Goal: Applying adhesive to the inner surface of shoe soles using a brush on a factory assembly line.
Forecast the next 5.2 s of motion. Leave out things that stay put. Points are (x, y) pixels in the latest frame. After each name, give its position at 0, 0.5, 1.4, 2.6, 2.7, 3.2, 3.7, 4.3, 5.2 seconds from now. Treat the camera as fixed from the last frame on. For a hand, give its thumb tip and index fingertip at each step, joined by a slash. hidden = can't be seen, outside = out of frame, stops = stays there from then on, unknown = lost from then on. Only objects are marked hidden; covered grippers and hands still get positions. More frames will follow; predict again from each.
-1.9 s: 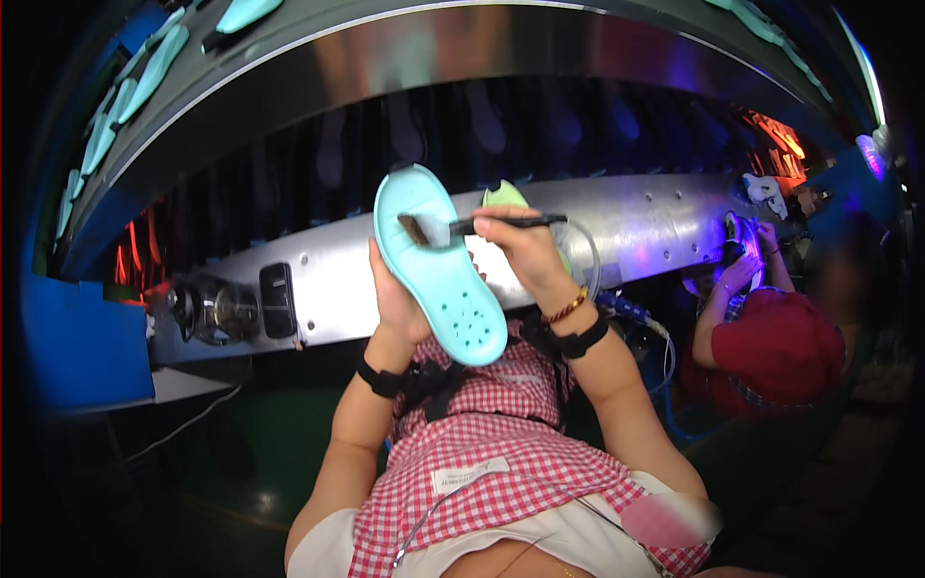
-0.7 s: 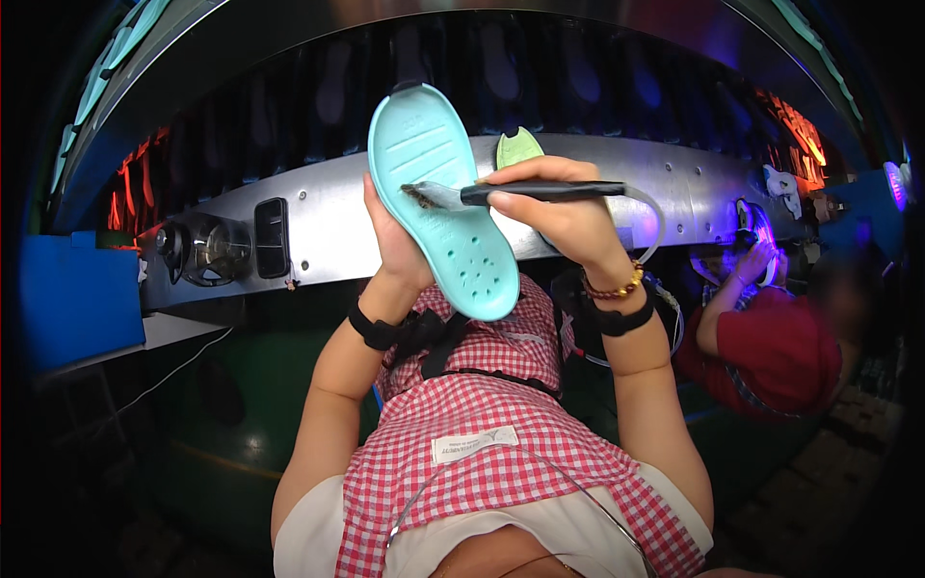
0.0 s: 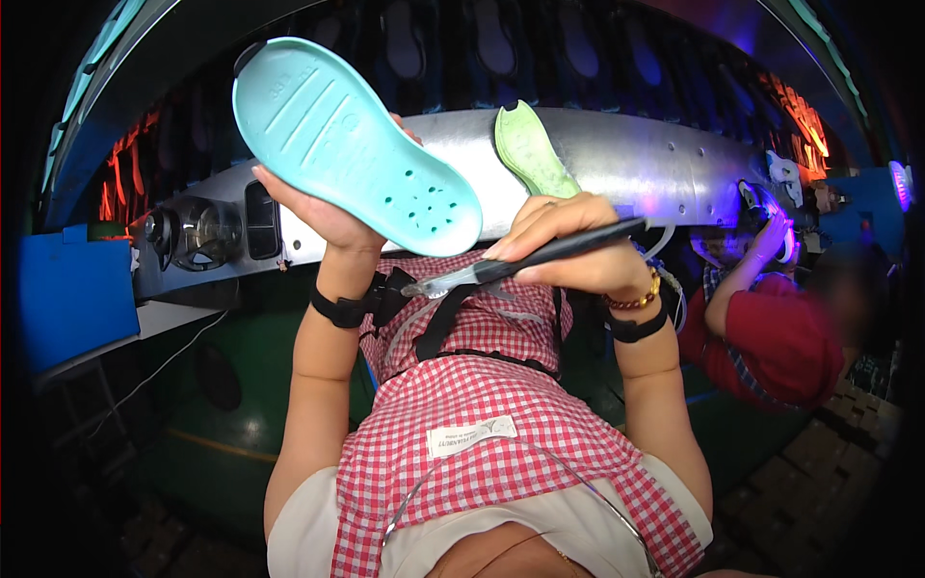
black glue brush with feed tube: (513, 263) (497, 211) (531, 267) (514, 213) (491, 224) (528, 214) (499, 215) (529, 213) (555, 244)
turquoise shoe sole: (354, 150) (421, 105) (460, 208) (410, 199) (410, 189) (370, 154) (391, 105) (423, 90) (483, 192)
left hand: (256, 177)/(350, 91) (333, 159)/(412, 121) (386, 189)/(433, 199) (304, 178)/(398, 130) (311, 172)/(413, 125) (256, 164)/(358, 90) (309, 165)/(403, 103) (336, 124)/(416, 91) (436, 161)/(464, 176)
right hand: (522, 279)/(511, 256) (515, 214)/(502, 193) (540, 289)/(523, 273) (504, 250)/(487, 223) (491, 251)/(474, 226) (532, 244)/(522, 216) (513, 227)/(498, 207) (515, 240)/(504, 222) (554, 257)/(529, 247)

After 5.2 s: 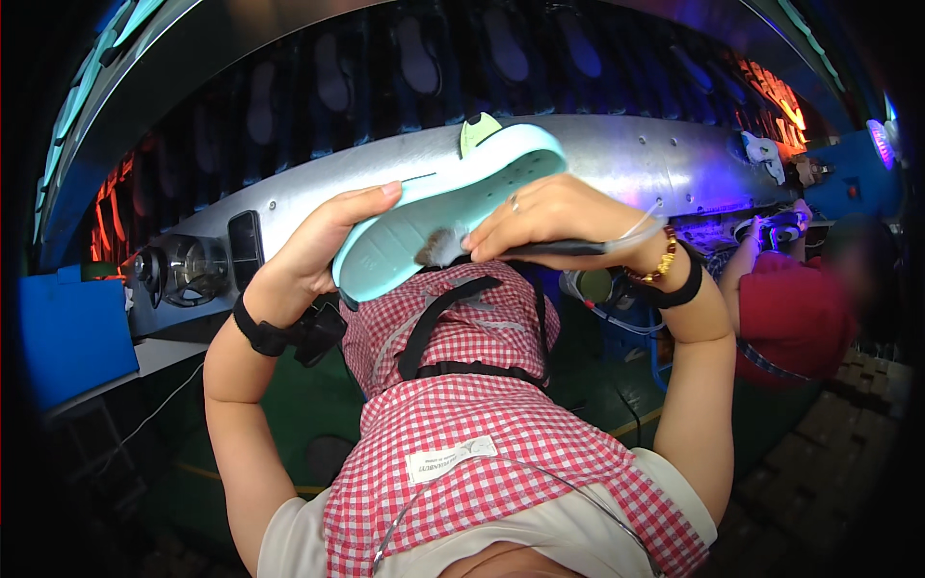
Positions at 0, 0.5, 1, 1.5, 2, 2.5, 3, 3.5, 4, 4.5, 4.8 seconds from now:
black glue brush with feed tube: (517, 249) (501, 218) (542, 202) (549, 194) (554, 190) (554, 185) (558, 186) (565, 177) (562, 179) (526, 180) (484, 159)
turquoise shoe sole: (445, 207) (442, 188) (439, 185) outside outside outside stops
turquoise shoe sole: hidden hidden outside outside outside outside outside outside (298, 152) (430, 178) (431, 198)
left hand: (394, 181)/(426, 193) (391, 174)/(431, 181) (398, 183)/(436, 179) outside unknown
right hand: (518, 262)/(491, 255) (503, 230)/(484, 211) (523, 194)/(516, 176) (557, 196)/(546, 181) (561, 192)/(549, 179) (557, 185)/(547, 176) (562, 188)/(552, 180) (567, 180)/(561, 167) (561, 181)/(559, 170) (534, 185)/(526, 163) (485, 160)/(477, 146)

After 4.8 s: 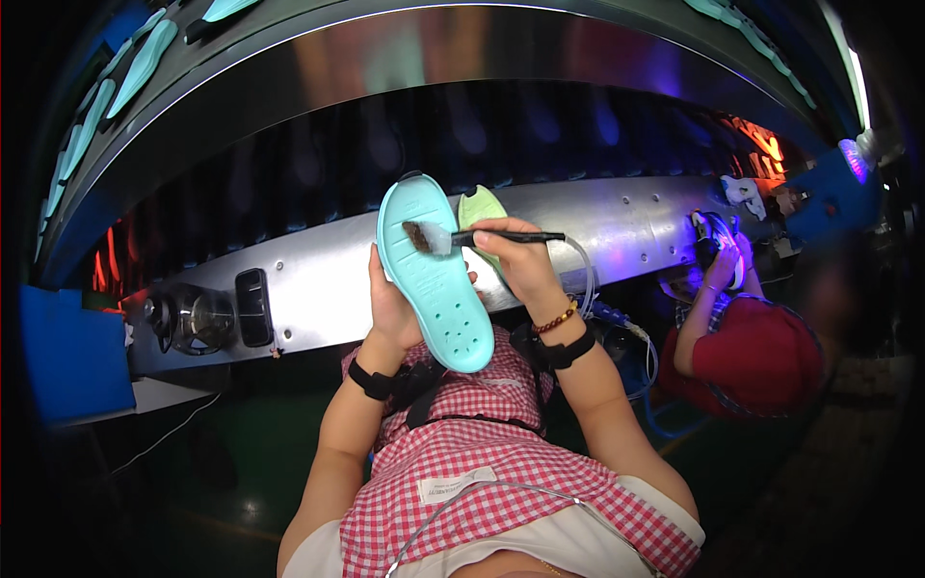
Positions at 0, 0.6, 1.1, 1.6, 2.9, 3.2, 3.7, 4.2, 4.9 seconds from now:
black glue brush with feed tube: (480, 237) (481, 306) (471, 299) (475, 318) (512, 328) (524, 328) (525, 346) (461, 304) (484, 342)
turquoise shoe sole: (432, 272) (392, 264) (397, 260) (336, 247) (457, 285) (443, 286) (413, 281) (399, 279) (356, 267)
left hand: (372, 247)/(450, 236) (334, 247)/(404, 227) (337, 247)/(398, 219) (259, 277)/(333, 203) (411, 273)/(439, 276) (381, 277)/(417, 284) (303, 275)/(362, 271) (320, 263)/(397, 228) (268, 270)/(348, 216)
right hand: (481, 238)/(474, 224) (467, 313)/(456, 298) (465, 314)/(452, 296) (481, 331)/(471, 314) (511, 345)/(494, 334) (520, 347)/(507, 335) (523, 359)/(512, 347) (458, 315)/(451, 297) (485, 361)/(469, 346)

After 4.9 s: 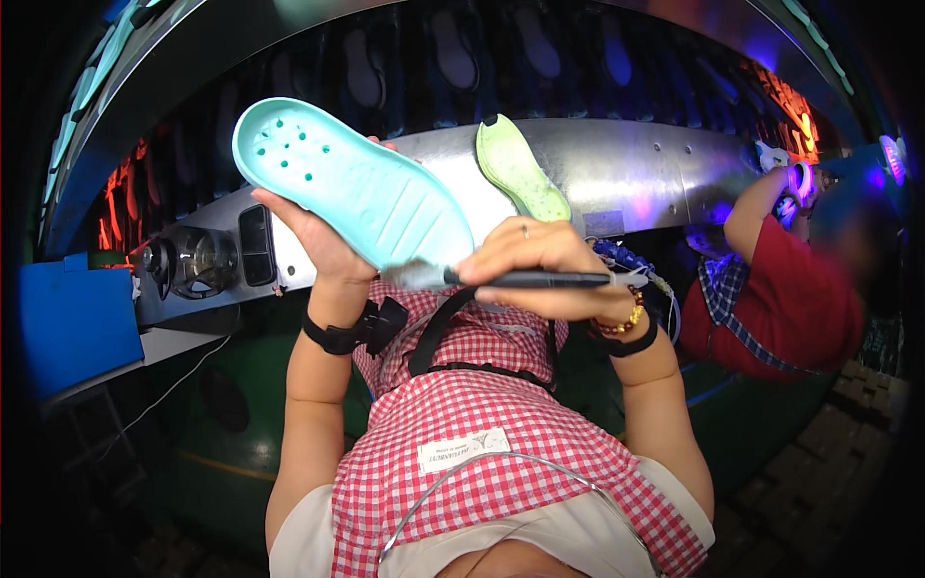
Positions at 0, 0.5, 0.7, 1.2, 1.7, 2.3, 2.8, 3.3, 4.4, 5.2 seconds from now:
black glue brush with feed tube: (494, 277) (482, 264) (483, 267) (497, 290) (532, 279) (544, 243) (523, 187) (588, 203) (586, 196) (531, 176)
turquoise shoe sole: (357, 192) (386, 140) (389, 137) (416, 127) (465, 222) (449, 197) (450, 183) (187, 29) hidden hidden
turquoise shoe sole: hidden hidden hidden hidden hidden hidden hidden hidden outside (402, 189)
left hand: (258, 199)/(347, 136) (320, 189)/(401, 144) (321, 183)/(390, 143) (337, 157)/(402, 129) (426, 198)/(449, 205) (399, 188)/(432, 189) (399, 185)/(437, 188) (172, 39)/outside outside (335, 171)/(414, 168)
right hand: (495, 300)/(477, 281) (477, 272)/(465, 251) (469, 284)/(453, 262) (497, 314)/(477, 297) (529, 287)/(508, 280) (540, 263)/(519, 240) (507, 185)/(509, 156) (596, 204)/(581, 187) (584, 202)/(582, 186) (534, 175)/(527, 161)

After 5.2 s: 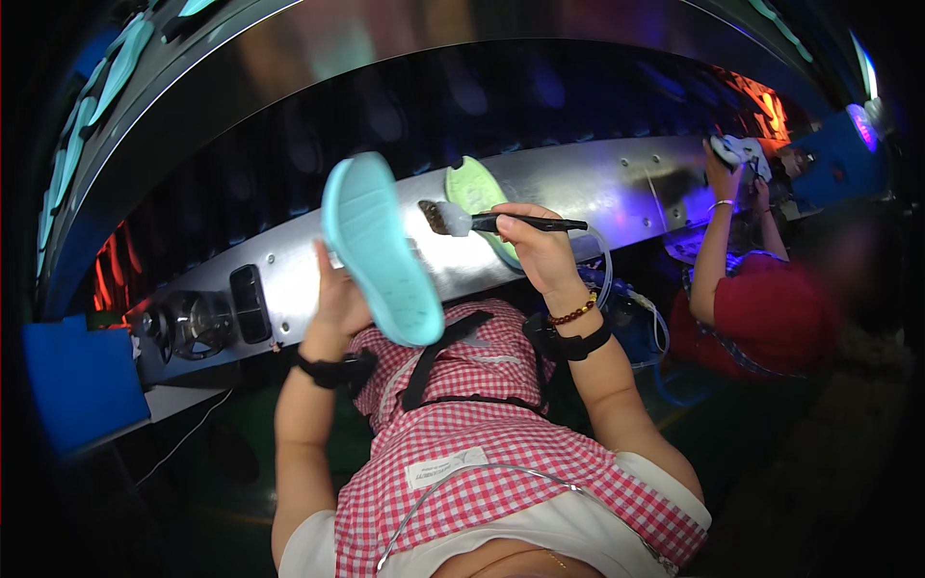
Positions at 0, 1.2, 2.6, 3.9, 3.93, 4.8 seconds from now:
black glue brush with feed tube: (500, 223) (460, 258) (488, 291) (549, 318) (539, 310) (457, 332)
turquoise shoe sole: (380, 249) (396, 255) (428, 188) (386, 254) (378, 248) (347, 252)
left hand: (316, 238)/(389, 226) (321, 252)/(387, 214) (341, 229)/(395, 210) (283, 220)/(365, 207) (295, 218)/(377, 202) (271, 252)/(341, 195)
right hand: (502, 222)/(495, 208) (455, 285)/(442, 268) (478, 310)/(466, 288) (544, 343)/(536, 317) (535, 329)/(525, 303) (438, 340)/(422, 320)

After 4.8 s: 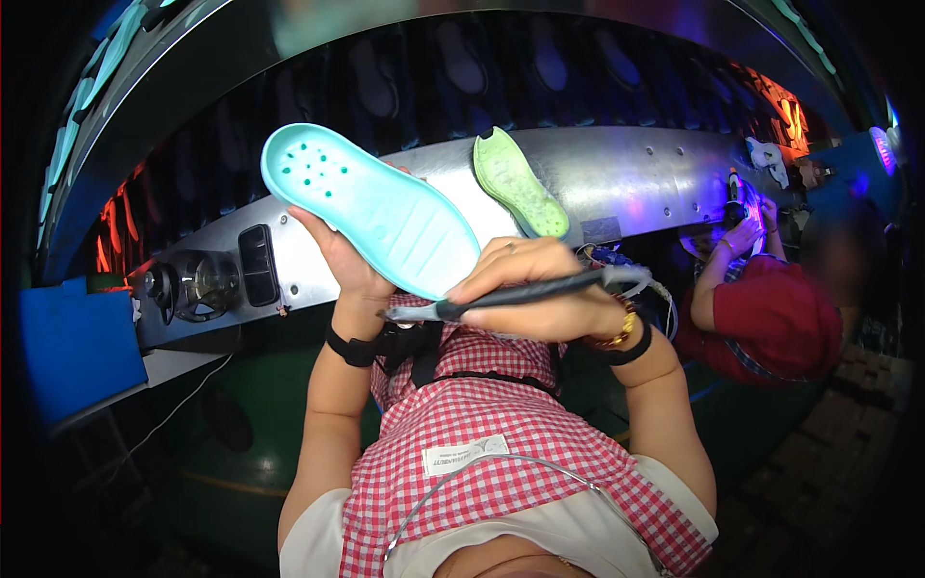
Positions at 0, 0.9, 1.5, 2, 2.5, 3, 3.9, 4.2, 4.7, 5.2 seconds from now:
black glue brush with feed tube: (491, 299) (516, 223) (513, 251) (521, 263) (545, 289) (564, 287) (529, 164) (483, 227) (575, 202) (574, 190)
turquoise shoe sole: (373, 211) (350, 181) (405, 138) (425, 137) (492, 209) (467, 241) (453, 206) (435, 201) hidden hidden
left hand: (291, 207)/(371, 152) (264, 171)/(348, 129) (330, 188)/(406, 138) (342, 176)/(402, 139) (423, 189)/(465, 194) (419, 218)/(446, 221) (403, 209)/(445, 198) (397, 201)/(427, 188) unknown
right hand: (470, 306)/(455, 284) (501, 235)/(488, 218) (508, 269)/(495, 245) (515, 270)/(504, 248) (532, 304)/(516, 292) (564, 287)/(539, 284) (515, 165)/(517, 141) (471, 244)/(466, 214) (623, 198)/(582, 180) (587, 194)/(570, 178)

